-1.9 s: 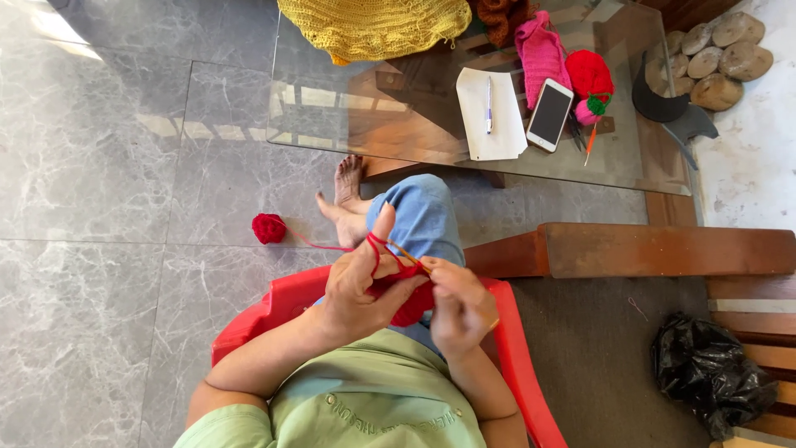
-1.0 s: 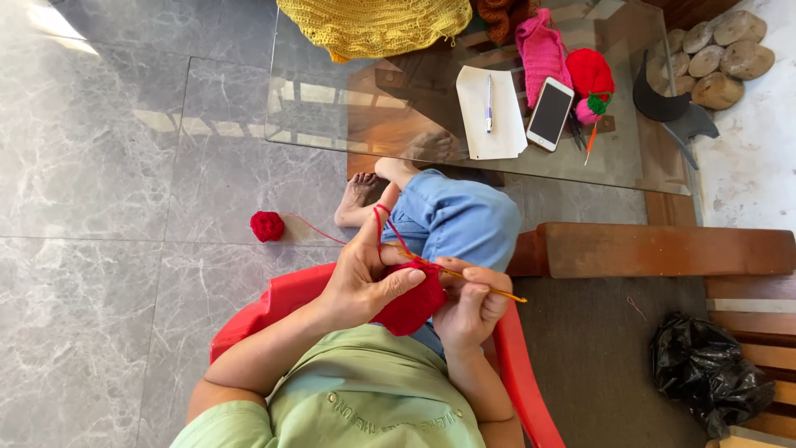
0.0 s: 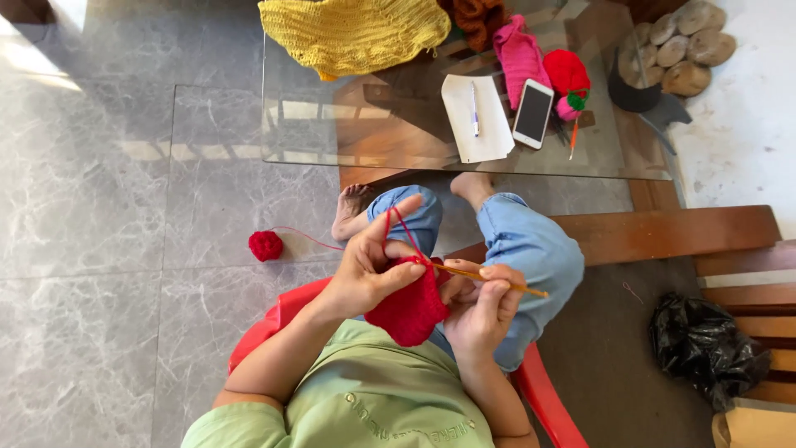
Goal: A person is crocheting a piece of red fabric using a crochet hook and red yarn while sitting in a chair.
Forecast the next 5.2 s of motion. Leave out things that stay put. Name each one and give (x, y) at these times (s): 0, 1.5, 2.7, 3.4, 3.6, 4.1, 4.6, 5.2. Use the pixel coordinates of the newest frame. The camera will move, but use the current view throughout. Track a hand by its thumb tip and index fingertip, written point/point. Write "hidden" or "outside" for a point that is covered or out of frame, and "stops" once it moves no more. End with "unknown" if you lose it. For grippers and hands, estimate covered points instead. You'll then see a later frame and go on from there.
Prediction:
red crocheted fabric piece: (409, 306) (426, 328) (433, 340) (452, 329) (440, 318) (440, 321) (429, 330) (394, 303)
gold crochet hook: (485, 277) (489, 332) (492, 297) (510, 325) (472, 348) (516, 327) (494, 287) (402, 244)
left hand: (421, 273)/(414, 200) (436, 289)/(415, 218) (439, 312)/(420, 221) (447, 303)/(421, 228) (439, 289)/(409, 221) (441, 285)/(423, 213) (438, 289)/(427, 223) (401, 256)/(366, 198)
right hand: (507, 286)/(489, 279) (499, 338)/(487, 324) (520, 296)/(505, 295) (526, 319)/(516, 319) (461, 339)/(457, 328) (527, 336)/(512, 319) (509, 287)/(494, 283) (427, 262)/(421, 255)

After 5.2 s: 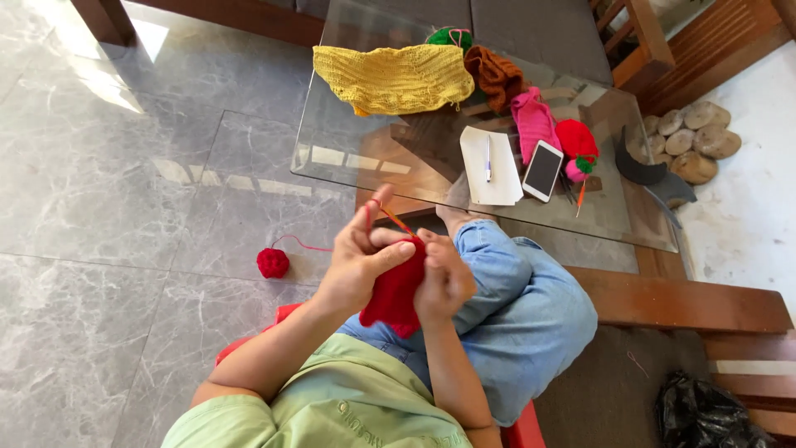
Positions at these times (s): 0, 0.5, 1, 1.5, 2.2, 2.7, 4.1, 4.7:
red crocheted fabric piece: (396, 291) (403, 299) (398, 308) (411, 306) (409, 304) (416, 304) (406, 301) (400, 301)
gold crochet hook: (412, 234) (490, 271) (483, 270) (445, 267) (459, 258) (442, 261) (480, 260) (483, 279)
left hand: (408, 246)/(384, 192) (423, 268)/(408, 200) (413, 278)/(431, 225) (430, 269)/(407, 202) (429, 270)/(419, 207) (426, 262)/(390, 197) (426, 267)/(397, 190) (419, 263)/(403, 190)
right hand: (432, 252)/(427, 247) (505, 274)/(493, 270) (506, 267)/(491, 267) (440, 273)/(442, 267) (474, 262)/(466, 254) (443, 265)/(439, 259) (495, 261)/(490, 257) (487, 280)/(485, 279)

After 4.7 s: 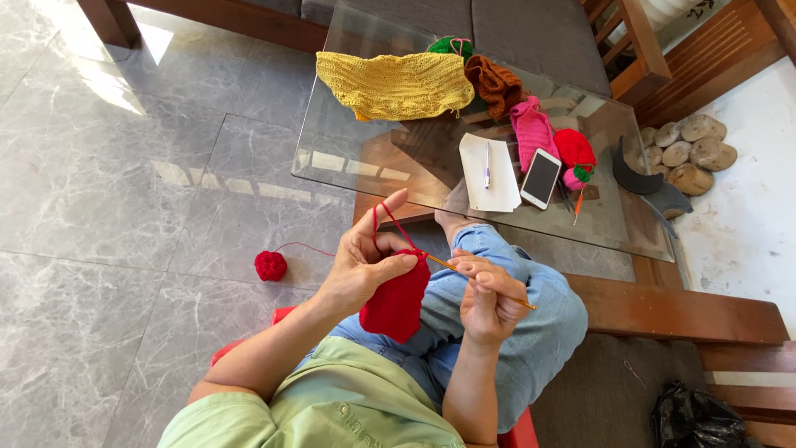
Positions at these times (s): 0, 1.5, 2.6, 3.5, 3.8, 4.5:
red crocheted fabric piece: (396, 300) (403, 302) (395, 300) (411, 304) stops
gold crochet hook: (478, 281) (444, 264) (477, 280) (457, 262) (446, 278) (472, 273)
left hand: (415, 263)/(401, 191) (423, 267)/(406, 201) (416, 267)/(410, 207) (424, 285)/(424, 221) (423, 276)/(416, 217) (408, 270)/(423, 232)
right hand: (481, 282)/(480, 281) (455, 274)/(457, 267) (480, 284)/(478, 277) (477, 268)/(468, 266) (448, 282)/(444, 280) (502, 278)/(491, 275)

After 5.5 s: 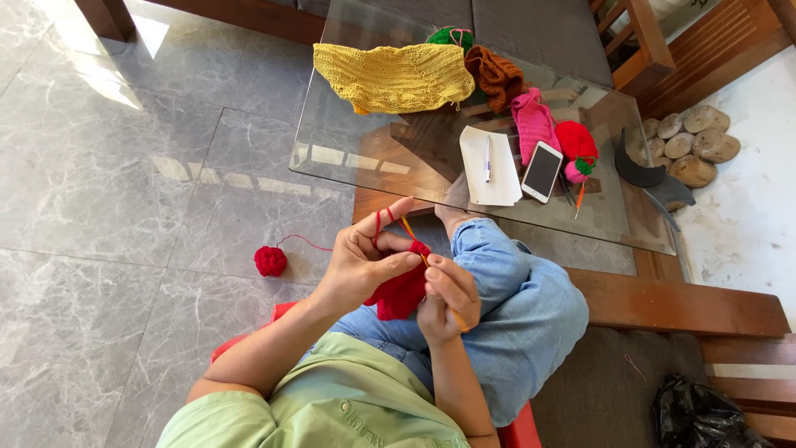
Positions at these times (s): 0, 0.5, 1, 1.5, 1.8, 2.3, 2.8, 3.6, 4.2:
red crocheted fabric piece: (398, 287) (403, 300) (404, 301) (399, 295) (397, 296) (392, 305) (399, 297) (391, 288) (387, 289)
gold crochet hook: (434, 271) (481, 299) (436, 269) (462, 280) (475, 296) (476, 282) (435, 272) (470, 288) (472, 295)
left hand: (418, 260)/(408, 200) (410, 263)/(408, 248) (419, 263)/(406, 201) (414, 266)/(403, 194) (407, 263)/(408, 205) (405, 263)/(413, 216) (421, 261)/(410, 200) (407, 258)/(398, 191) (410, 264)/(413, 210)
right hand: (430, 279)/(430, 272) (501, 303)/(490, 299) (440, 277)/(442, 273) (480, 287)/(472, 281) (491, 305)/(482, 298) (503, 289)/(491, 284) (427, 283)/(428, 281) (476, 294)/(474, 286) (476, 301)/(473, 293)

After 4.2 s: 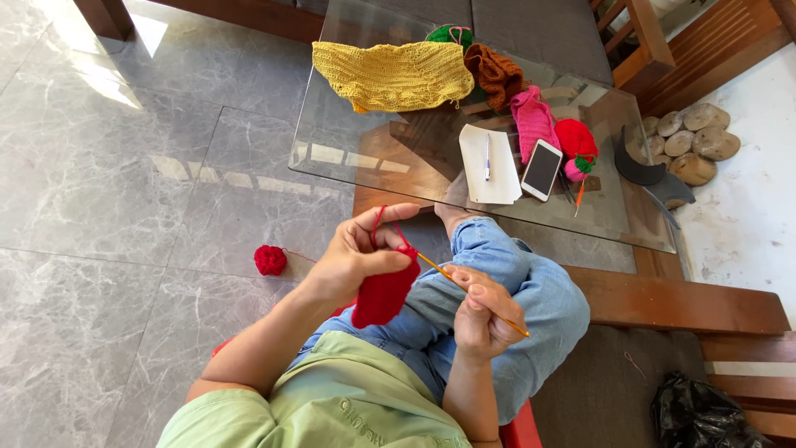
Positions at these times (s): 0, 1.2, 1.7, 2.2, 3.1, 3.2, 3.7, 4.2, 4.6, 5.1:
red crocheted fabric piece: (386, 289) (383, 292) (375, 300) (398, 291) (399, 286) (395, 286) (391, 282) (397, 276) (394, 282) (393, 293)
gold crochet hook: (470, 294) (479, 289) (473, 291) (453, 263) (462, 257) (467, 260) (481, 271) (470, 298) (466, 291) (429, 282)
left hand: (408, 263)/(411, 209) (408, 271)/(417, 211) (393, 270)/(417, 229) (427, 274)/(420, 208) (422, 266)/(417, 210) (421, 269)/(417, 210) (411, 269)/(423, 221) (410, 260)/(419, 220) (412, 262)/(417, 213) (424, 272)/(416, 213)
right hand: (474, 300)/(471, 292) (493, 294)/(489, 289) (488, 298)/(483, 292) (466, 267)/(463, 264) (485, 264)/(476, 257) (490, 264)/(480, 259) (510, 272)/(495, 268) (482, 305)/(474, 296) (477, 298)/(468, 292) (422, 293)/(423, 286)

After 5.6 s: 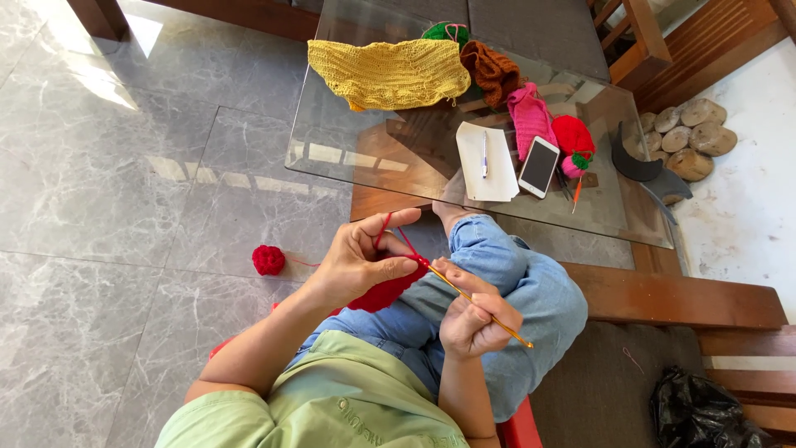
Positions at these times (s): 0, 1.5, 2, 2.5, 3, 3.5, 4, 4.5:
red crocheted fabric piece: (387, 286) (402, 291) (401, 291) (396, 288) (392, 296) (411, 292) (401, 300) (391, 286)
gold crochet hook: (478, 305) (436, 270) (436, 270) (465, 289) (481, 285) (477, 273) (437, 282) (442, 278)
left hand: (414, 272)/(415, 212) (425, 269)/(414, 204) (423, 269)/(404, 194) (417, 271)/(410, 200) (415, 277)/(426, 226) (403, 248)/(388, 266) (428, 275)/(393, 178) (410, 257)/(384, 181)
right hand: (488, 318)/(479, 304) (434, 277)/(434, 272) (430, 277)/(432, 269) (480, 306)/(465, 288) (505, 293)/(490, 285) (513, 281)/(499, 277) (439, 302)/(437, 291) (446, 300)/(445, 284)

